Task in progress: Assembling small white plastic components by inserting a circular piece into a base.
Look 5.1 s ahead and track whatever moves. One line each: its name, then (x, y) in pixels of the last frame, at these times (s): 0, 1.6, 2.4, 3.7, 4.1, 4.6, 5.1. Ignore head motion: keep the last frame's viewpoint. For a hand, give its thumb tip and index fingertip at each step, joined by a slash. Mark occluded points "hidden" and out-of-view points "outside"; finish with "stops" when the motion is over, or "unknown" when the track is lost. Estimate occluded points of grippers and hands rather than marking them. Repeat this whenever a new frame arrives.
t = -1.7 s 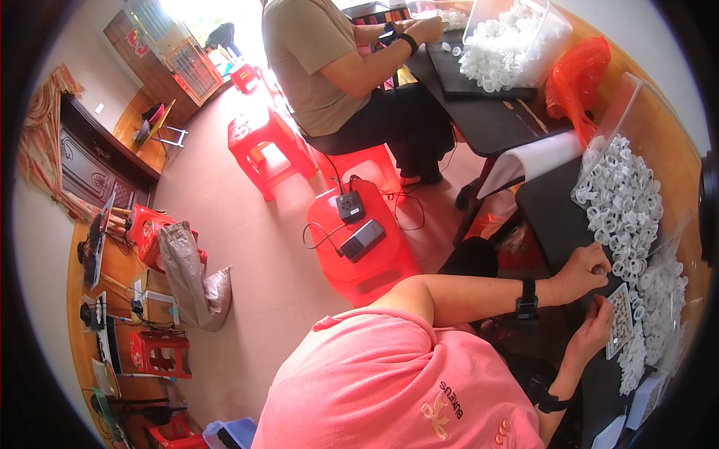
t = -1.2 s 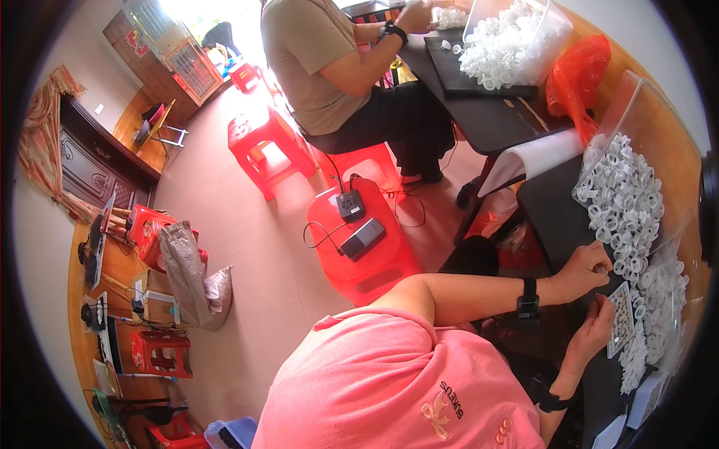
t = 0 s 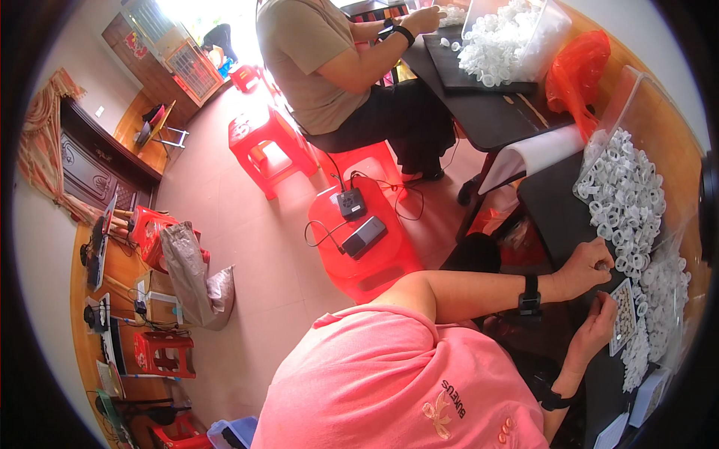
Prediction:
white plastic ring base: hidden hidden hidden hidden hidden (606, 271) (606, 298)
left hand: (604, 276)/(606, 268) (604, 276)/(605, 267) (604, 275)/(604, 268) (603, 276)/(605, 267) (603, 275)/(605, 266) (606, 258)/(611, 258) (608, 284)/(614, 290)
right hand: (598, 301)/(601, 296) (599, 302)/(603, 296) (599, 302)/(603, 296) (600, 302)/(603, 297) (600, 302)/(603, 297) (599, 301)/(604, 297) (616, 307)/(622, 306)

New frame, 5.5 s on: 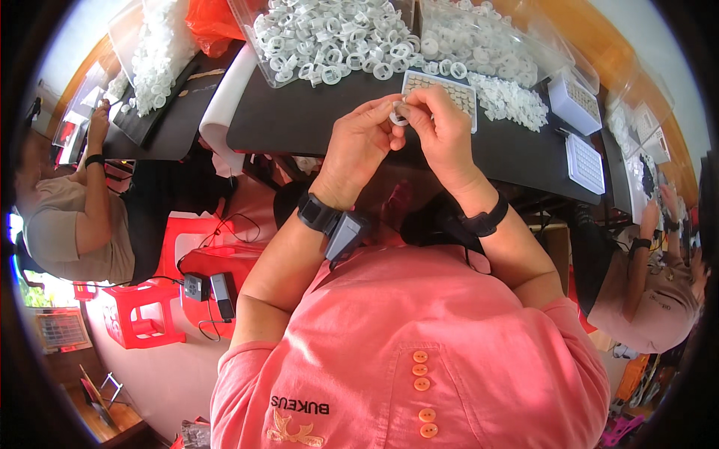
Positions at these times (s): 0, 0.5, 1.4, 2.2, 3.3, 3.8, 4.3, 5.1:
white plastic ring base: (399, 114) (399, 115) (401, 123) (403, 125) (404, 125) (397, 116) (399, 105) (391, 93)
silver button cell: (400, 109) (401, 114) (405, 119) (407, 122) (407, 125) (398, 115) (399, 105) hidden
left hand: (384, 101)/(401, 98) (384, 104)/(401, 101) (390, 108)/(405, 107) (393, 109)/(406, 111) (391, 107)/(406, 111) (385, 100)/(400, 105) (387, 93)/(399, 93) (376, 79)/(394, 80)
right hand: (406, 107)/(413, 104) (413, 116)/(417, 114) (408, 125)/(414, 125) (408, 128)/(412, 129) (410, 132)/(415, 126) (423, 123)/(426, 118) (425, 123)/(427, 119) (454, 122)/(458, 118)

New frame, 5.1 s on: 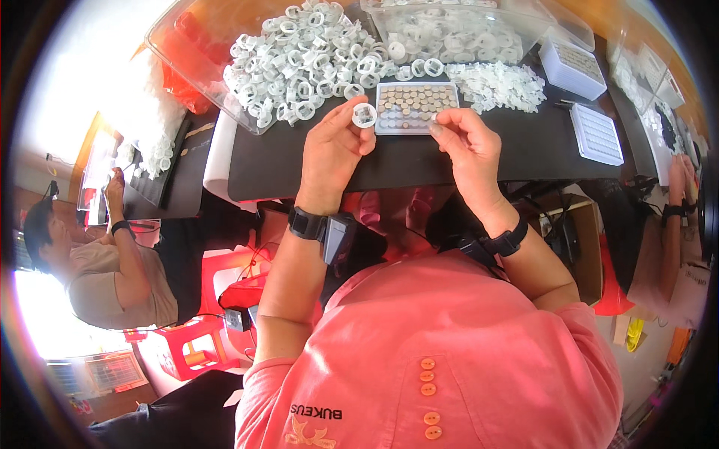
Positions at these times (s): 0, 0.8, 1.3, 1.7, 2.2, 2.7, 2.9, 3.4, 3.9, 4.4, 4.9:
white plastic ring base: (364, 114) (369, 121) (372, 122) (377, 116) (379, 113) (379, 118) (368, 121) (371, 123) (371, 122) (369, 117) (361, 113)
left hand: (343, 106)/(365, 100) (347, 115)/(366, 105) (353, 115)/(371, 104) (362, 112)/(374, 106) (365, 106)/(375, 105) (363, 112)/(376, 106) (354, 115)/(370, 107) (352, 116)/(371, 106) (351, 114)/(370, 105) (354, 113)/(366, 102) (344, 110)/(357, 99)
right hand: (434, 129)/(438, 123) (421, 116)/(413, 114) (422, 109)/(420, 105) (423, 110)/(421, 109) (429, 106)/(425, 103) (431, 107)/(432, 107) (432, 117)/(427, 110) (433, 117)/(430, 110) (431, 115)/(424, 107) (382, 155)/(376, 148) (350, 169)/(352, 165)

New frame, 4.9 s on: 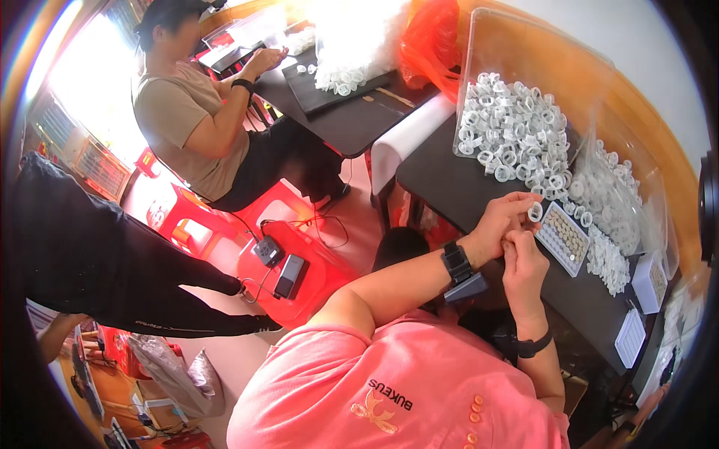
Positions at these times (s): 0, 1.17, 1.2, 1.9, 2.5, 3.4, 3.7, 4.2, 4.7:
left hand: (530, 200)/(538, 199) (522, 194)/(531, 197) (521, 193)/(531, 197) (521, 191)/(530, 200) (531, 197)/(539, 210) (535, 197)/(539, 217) stops
right hand: (506, 241)/(510, 240) (501, 244)/(504, 243) (501, 243)/(505, 242) (500, 241)/(504, 237) (537, 221)/(543, 218) (538, 223)/(539, 224) (541, 228)/(542, 226) (540, 232)/(541, 227) (545, 246)/(545, 243)

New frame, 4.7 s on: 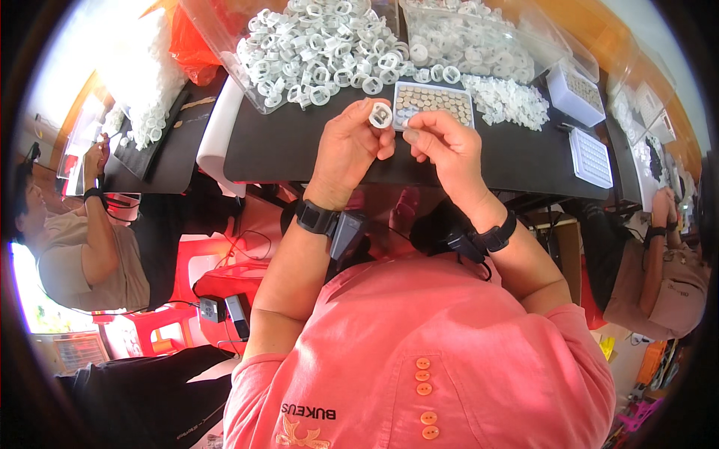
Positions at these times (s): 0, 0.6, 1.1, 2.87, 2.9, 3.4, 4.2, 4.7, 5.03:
right hand: (412, 136)/(410, 132) (490, 121)/(491, 115) (451, 119)/(445, 114) (410, 108)/(412, 102) (405, 109)/(407, 103) (395, 116)/(396, 116) (389, 120)/(392, 120) (398, 111)/(399, 107) (396, 121)/(398, 120)

